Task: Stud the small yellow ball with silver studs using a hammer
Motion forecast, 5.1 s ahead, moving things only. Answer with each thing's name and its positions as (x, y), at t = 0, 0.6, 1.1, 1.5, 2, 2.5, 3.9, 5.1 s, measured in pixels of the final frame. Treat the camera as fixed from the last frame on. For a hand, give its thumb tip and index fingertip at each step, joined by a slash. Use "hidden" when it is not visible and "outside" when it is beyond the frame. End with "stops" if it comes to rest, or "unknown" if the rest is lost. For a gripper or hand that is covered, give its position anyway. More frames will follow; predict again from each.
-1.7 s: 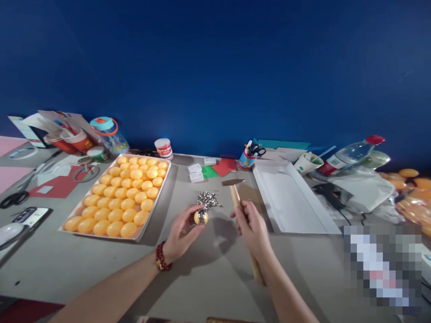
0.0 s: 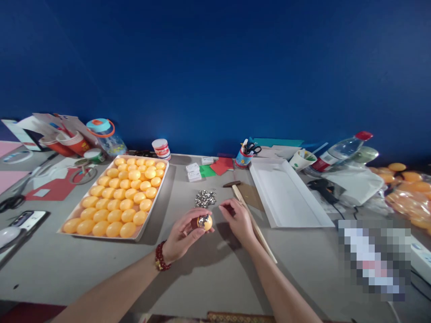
silver stud: (219, 205) (211, 223) stops
right hand: (222, 207)/(221, 210) (214, 224)/(216, 227) stops

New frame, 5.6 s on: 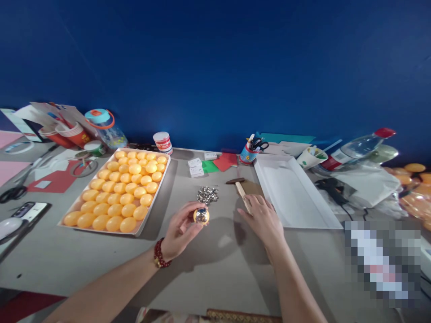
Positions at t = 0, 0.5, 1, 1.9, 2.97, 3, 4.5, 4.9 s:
small yellow studded ball: (201, 216) (196, 206) (190, 202) (191, 204) (192, 205) (193, 205) (207, 227) (208, 229)
wooden-handled hammer: (255, 219) (252, 220) (228, 227) (228, 226) (228, 227) (232, 226) (228, 249) (227, 251)
left hand: (200, 224)/(204, 208) (197, 212)/(198, 197) (189, 205)/(192, 194) (189, 207)/(194, 196) (190, 209)/(195, 194) (190, 210)/(195, 194) (209, 244)/(210, 215) (209, 242)/(212, 217)
right hand: (242, 207)/(243, 199) (244, 204)/(242, 191) (225, 226)/(221, 216) (225, 225)/(221, 217) (227, 225)/(224, 217) (227, 224)/(226, 216) (211, 226)/(213, 218) (210, 228)/(211, 220)

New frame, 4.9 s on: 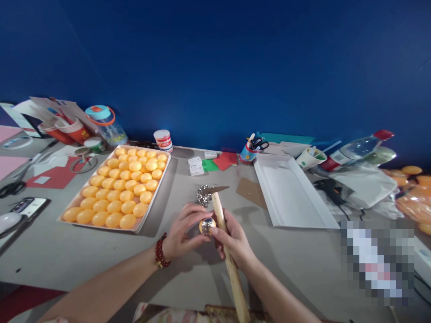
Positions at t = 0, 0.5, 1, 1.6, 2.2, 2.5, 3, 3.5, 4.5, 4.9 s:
small yellow studded ball: (207, 227) (207, 224) (207, 225) (207, 227) (207, 224) (207, 223) (208, 223) (207, 223) (206, 215) (210, 218)
wooden-handled hammer: (227, 248) (228, 247) (230, 247) (232, 248) (232, 245) (230, 245) (230, 244) (229, 243) (231, 238) (232, 240)
left hand: (208, 239)/(212, 215) (209, 236)/(211, 215) (209, 237)/(211, 213) (209, 241)/(212, 213) (207, 235)/(211, 213) (208, 237)/(210, 213) (208, 236)/(211, 212) (208, 235)/(211, 212) (200, 211)/(211, 207) (203, 215)/(213, 210)
right hand: (210, 226)/(211, 218) (210, 226)/(212, 215) (212, 224)/(212, 216) (214, 221)/(213, 214) (211, 226)/(215, 211) (211, 222)/(212, 213) (213, 219)/(213, 212) (213, 220)/(211, 213) (211, 225)/(219, 210) (212, 228)/(214, 209)

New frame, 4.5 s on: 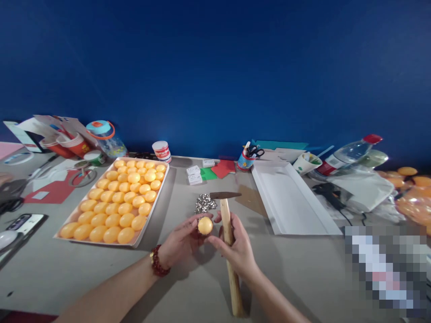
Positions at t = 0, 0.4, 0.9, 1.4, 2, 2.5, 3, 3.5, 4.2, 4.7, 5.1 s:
small yellow studded ball: (205, 225) (209, 229) (208, 231) (196, 216) (194, 215) (201, 221) (203, 225) stops
wooden-handled hammer: (230, 249) (230, 252) (229, 253) (256, 222) (255, 227) stops
silver stud: hidden hidden hidden hidden hidden hidden (219, 215) (213, 228) stops
left hand: (199, 221)/(210, 217) (202, 225)/(213, 220) (201, 229)/(211, 223) (196, 219)/(195, 209) (195, 219)/(195, 206) (199, 225)/(203, 213) (200, 230)/(206, 218) (201, 229)/(207, 217) (204, 235)/(209, 219) stops
right hand: (210, 236)/(218, 220) (211, 239)/(213, 219) (210, 240)/(212, 222) (250, 211)/(246, 191) (233, 213)/(225, 207) (225, 221)/(211, 209) (220, 217)/(221, 215) (217, 230)/(218, 227) (216, 231)/(216, 233) (215, 229)/(215, 234) (215, 226)/(216, 234)

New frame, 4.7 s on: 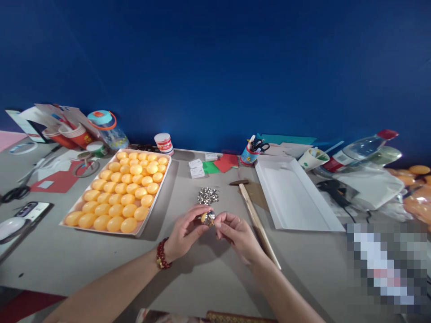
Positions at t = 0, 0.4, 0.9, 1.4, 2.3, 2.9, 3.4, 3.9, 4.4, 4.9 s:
left hand: (207, 226)/(211, 211) (207, 226)/(211, 211) (207, 225)/(211, 210) (206, 225)/(212, 210) (207, 226)/(212, 213) (206, 227)/(212, 213) (207, 230)/(212, 211) stops
right hand: (217, 222)/(217, 227) (217, 219)/(217, 226) (219, 219)/(217, 225) (218, 218)/(217, 226) (219, 220)/(218, 227) (218, 220)/(217, 226) (219, 222)/(219, 227) (218, 222)/(218, 227) (218, 223)/(218, 229) (230, 218)/(225, 217)

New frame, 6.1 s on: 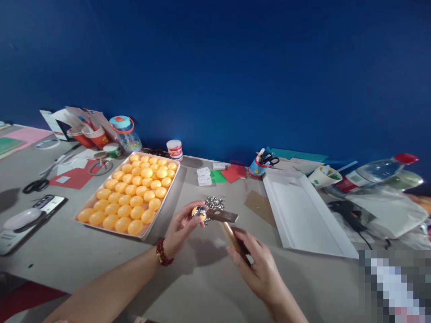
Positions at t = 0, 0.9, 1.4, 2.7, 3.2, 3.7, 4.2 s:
small yellow studded ball: (199, 214) (199, 215) (200, 214) (212, 234) (218, 236) (218, 238) (219, 239)
wooden-handled hammer: (239, 251) (238, 249) (235, 250) (268, 238) stops
left hand: (199, 217)/(203, 204) (199, 219)/(203, 204) (199, 218)/(204, 204) (214, 247)/(216, 228) (216, 247)/(221, 224) (214, 246)/(220, 226) (214, 250)/(219, 221)
right hand: (231, 249)/(226, 234) (231, 246)/(225, 233) (230, 247)/(224, 235) (233, 229)/(231, 216) (218, 244)/(220, 226) (218, 245)/(220, 229) (215, 249)/(220, 230)

